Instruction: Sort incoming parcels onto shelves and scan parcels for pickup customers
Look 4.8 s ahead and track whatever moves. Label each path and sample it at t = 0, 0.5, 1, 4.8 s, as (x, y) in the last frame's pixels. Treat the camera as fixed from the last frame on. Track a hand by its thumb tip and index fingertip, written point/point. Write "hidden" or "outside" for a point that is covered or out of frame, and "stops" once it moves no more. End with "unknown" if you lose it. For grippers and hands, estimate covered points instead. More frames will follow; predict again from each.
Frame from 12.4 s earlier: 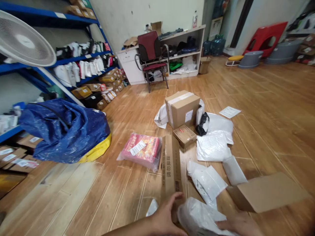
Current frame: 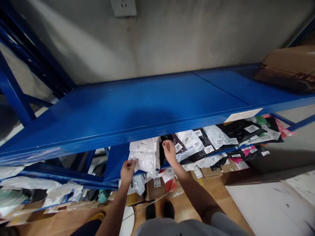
left hand: (138, 162)/(135, 162) (130, 156)/(131, 154) unknown
right hand: (161, 143)/(161, 143) (150, 160)/(158, 154) (151, 150)/(155, 144) (216, 151)/(224, 149)

